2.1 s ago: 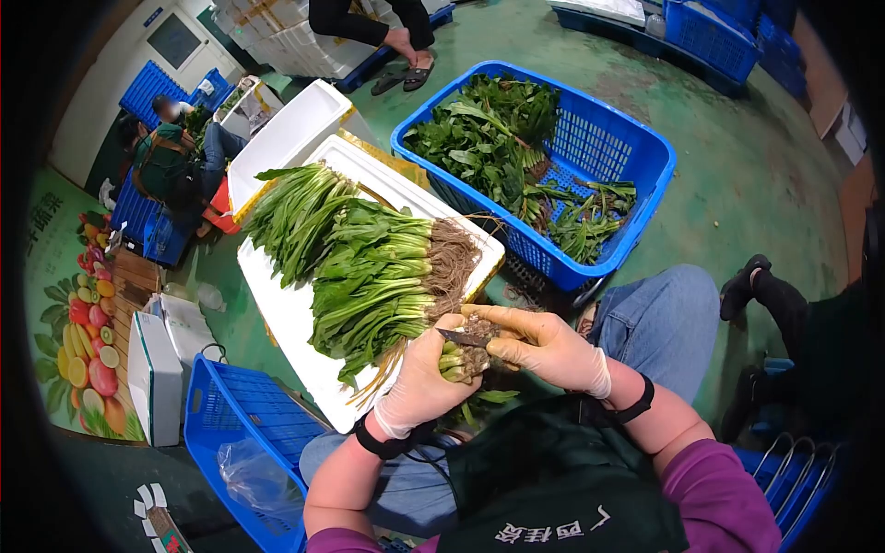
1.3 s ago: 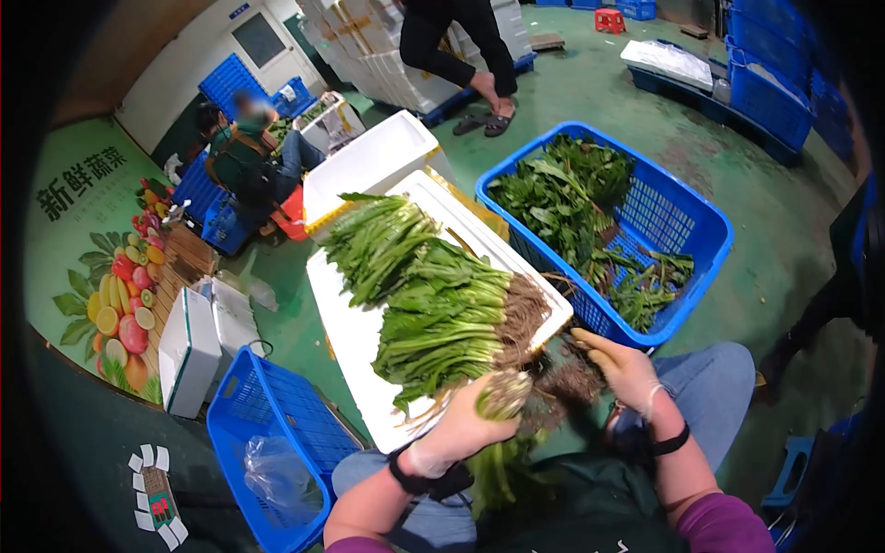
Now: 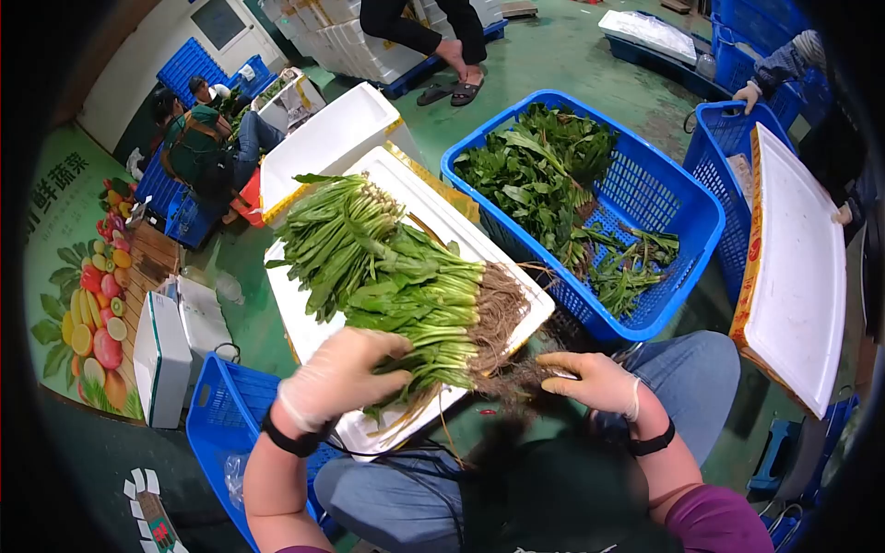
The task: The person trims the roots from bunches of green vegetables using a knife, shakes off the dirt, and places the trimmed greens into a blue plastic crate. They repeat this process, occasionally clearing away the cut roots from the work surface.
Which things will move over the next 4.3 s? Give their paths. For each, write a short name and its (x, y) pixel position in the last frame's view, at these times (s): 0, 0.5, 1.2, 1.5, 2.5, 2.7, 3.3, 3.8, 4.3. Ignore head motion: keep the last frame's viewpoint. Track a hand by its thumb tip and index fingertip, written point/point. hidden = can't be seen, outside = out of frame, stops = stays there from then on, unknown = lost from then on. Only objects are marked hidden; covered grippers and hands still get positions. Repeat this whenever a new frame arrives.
small knife: (556, 372) (554, 354) (543, 339) (541, 334) (548, 333) (537, 320) hidden hidden hidden
bunch of greens with roots: (431, 286) (443, 289) (436, 298) (437, 300) (423, 319) (416, 315) (401, 308) (396, 315) (394, 312)
left hand: (400, 367)/(403, 337) (461, 313)/(477, 263) (454, 348)/(460, 279) (455, 350)/(458, 300) (443, 372)/(430, 315) (445, 373)/(435, 321) (449, 363)/(450, 333) (445, 362)/(449, 341) (444, 357)/(449, 347)
right hand: (547, 385)/(543, 362) (551, 368)/(540, 349) (543, 354)/(534, 341) (543, 352)/(532, 339) (532, 360)/(519, 342) (519, 332)/(508, 316) (222, 141)/(242, 170) (191, 161)/(207, 185) (202, 219)/(224, 225)

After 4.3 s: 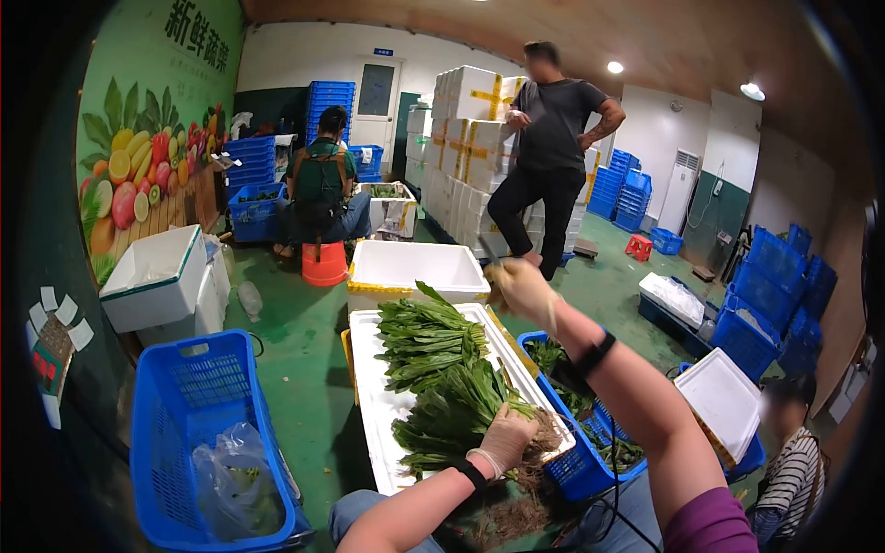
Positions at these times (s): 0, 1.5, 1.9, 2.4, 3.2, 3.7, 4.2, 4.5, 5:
small knife: hidden (570, 402) (567, 399) (569, 399) (571, 396) (565, 403) (550, 403) stops
bunch of greens with roots: (484, 405) (506, 404) (504, 405) (510, 414) (508, 411) (508, 413) (499, 402) (498, 404) (507, 410)
left hand: (519, 440)/(528, 432) (527, 427)/(535, 384) (528, 437)/(531, 381) (533, 441)/(535, 388) (526, 439)/(521, 389) (528, 433)/(522, 394) (523, 416)/(515, 386) (519, 426)/(514, 388) (526, 442)/(517, 393)
right hand: (494, 272)/(486, 285) (549, 419)/(541, 406) (543, 421)/(536, 406) (550, 408)/(539, 406) (550, 409)/(541, 404) (542, 421)/(538, 404) (534, 415)/(524, 418) (533, 418)/(526, 415) (536, 419)/(528, 411)

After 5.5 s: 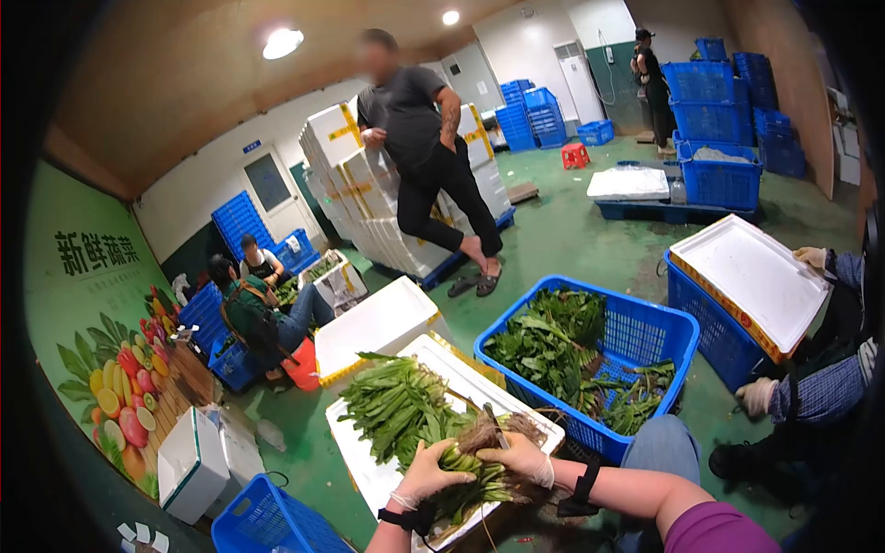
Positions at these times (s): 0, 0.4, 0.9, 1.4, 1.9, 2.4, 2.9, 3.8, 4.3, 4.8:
small knife: (494, 426) (487, 432) (498, 427) (503, 426) (537, 418) (529, 417) (519, 403) hidden hidden hidden
bunch of greens with roots: (458, 451) (450, 454) (466, 454) (373, 439) (466, 448) (455, 442) stops
left hand: (473, 479)/(456, 444) (469, 474)/(457, 443) (481, 461)/(451, 431) (398, 443)/(375, 428) (480, 468)/(464, 421) (430, 405)/(426, 385) (388, 411)/(384, 395) (413, 359)/(397, 358) (406, 362)/(398, 374) (394, 371)/(402, 372)
right hand: (478, 454)/(473, 446) (474, 455)/(473, 437) (484, 454)/(479, 442) (497, 440)/(491, 433) (531, 432)/(522, 430) (530, 428)/(519, 420) (529, 411)/(529, 405) (425, 406)/(449, 418) (417, 400)/(439, 406) (414, 402)/(428, 410)

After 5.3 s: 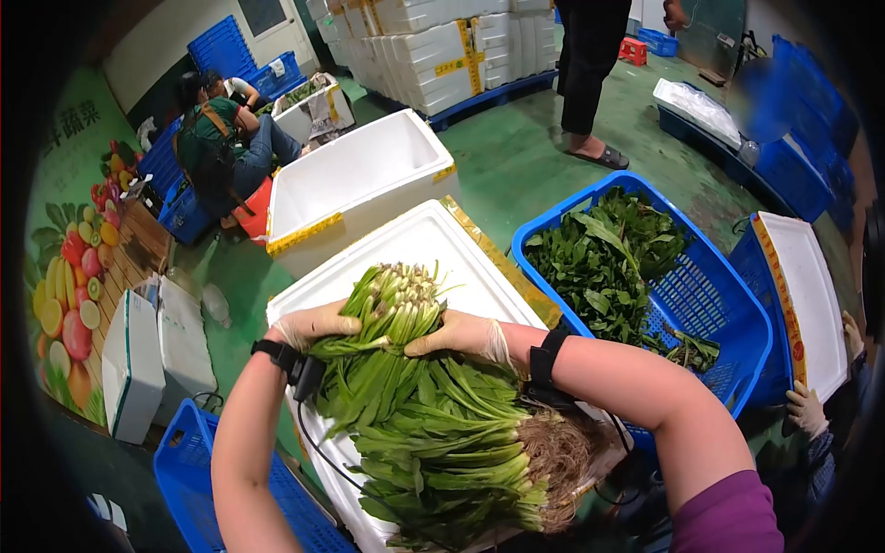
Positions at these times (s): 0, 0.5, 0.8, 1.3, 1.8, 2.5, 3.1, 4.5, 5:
small knife: hidden hidden hidden hidden hidden hidden hidden (707, 429) (636, 500)
large bundle of trimmed greens: (376, 332) (283, 288) hidden hidden hidden (809, 330) (834, 338) stops
bunch of greens with roots: hidden hidden hidden hidden hidden hidden hidden (465, 482) outside
left hand: (364, 327)/(388, 304) (241, 351)/(252, 205) unknown
right hand: (406, 352)/(392, 334) (346, 383)/(315, 224) unknown

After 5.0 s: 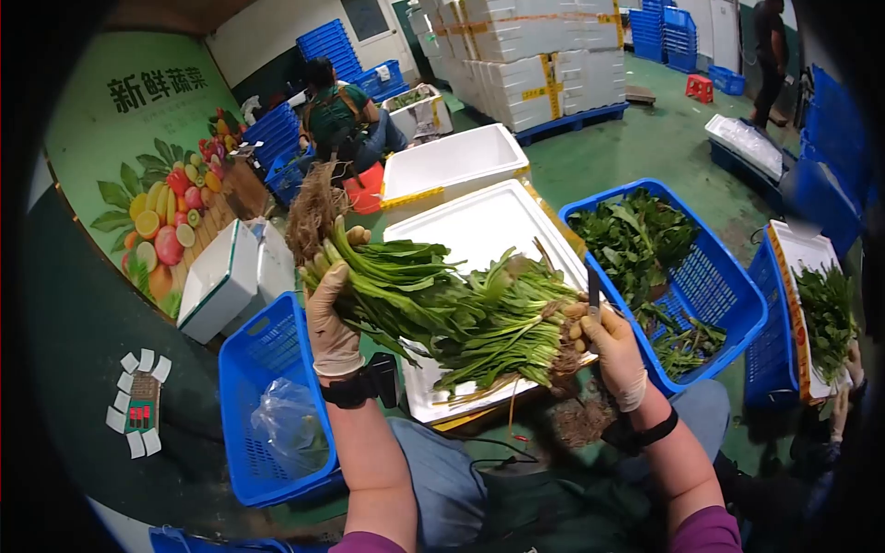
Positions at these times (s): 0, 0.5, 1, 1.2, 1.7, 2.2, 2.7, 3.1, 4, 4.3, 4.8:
small knife: (593, 294) (644, 296) (634, 313) (634, 310) (625, 317) (607, 350) (581, 371) (587, 378) (597, 383) (591, 384) (605, 369)
bunch of greens with roots: (366, 274) (554, 356) (586, 384) (585, 386) (580, 405) (569, 376) (569, 383) (572, 385) (574, 413) (577, 416) (593, 406)
left hand: (345, 265)/(345, 226) (542, 325)/(569, 298) (596, 360)/(605, 343) (585, 367)/(599, 348) (575, 363)/(606, 357) (578, 368)/(585, 347) (580, 387)/(576, 358) (578, 390)/(574, 368) (586, 404)/(588, 379) (586, 413)/(596, 382) (587, 412)/(587, 379)
right hand: (583, 318)/(568, 314) (602, 315)/(593, 297) (598, 332)/(596, 317) (603, 335)/(601, 324) (603, 332)/(596, 328) (613, 365)/(610, 336) (594, 387)/(597, 379) (591, 390)/(594, 383) (604, 400)/(601, 378) (602, 399)/(599, 375) (607, 380)/(608, 358)

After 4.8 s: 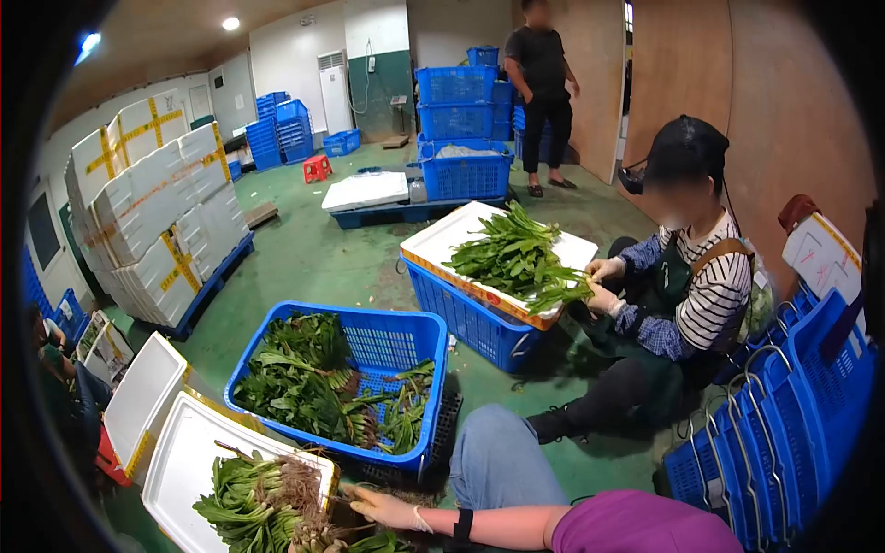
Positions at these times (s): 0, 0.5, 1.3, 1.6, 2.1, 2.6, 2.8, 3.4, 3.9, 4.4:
small knife: (343, 496) (328, 519) (335, 508) (338, 503) (330, 536) (349, 520) (355, 519) hidden hidden (337, 516)
bunch of greens with roots: (346, 539) (328, 536) (340, 542) (343, 552) outside outside outside hidden hidden hidden
left hand: (343, 548)/(321, 526) (356, 550)/(353, 539) (336, 544)/(326, 516) (335, 546)/(325, 524) (343, 549)/(326, 520) outside/(357, 532) outside/(359, 535) unknown
right hand: (350, 503)/(338, 486) (341, 526)/(320, 521) (342, 505)/(328, 504) (345, 503)/(333, 501) (340, 537)/(321, 518) (341, 534)/(335, 522) (345, 536)/(343, 527) unknown

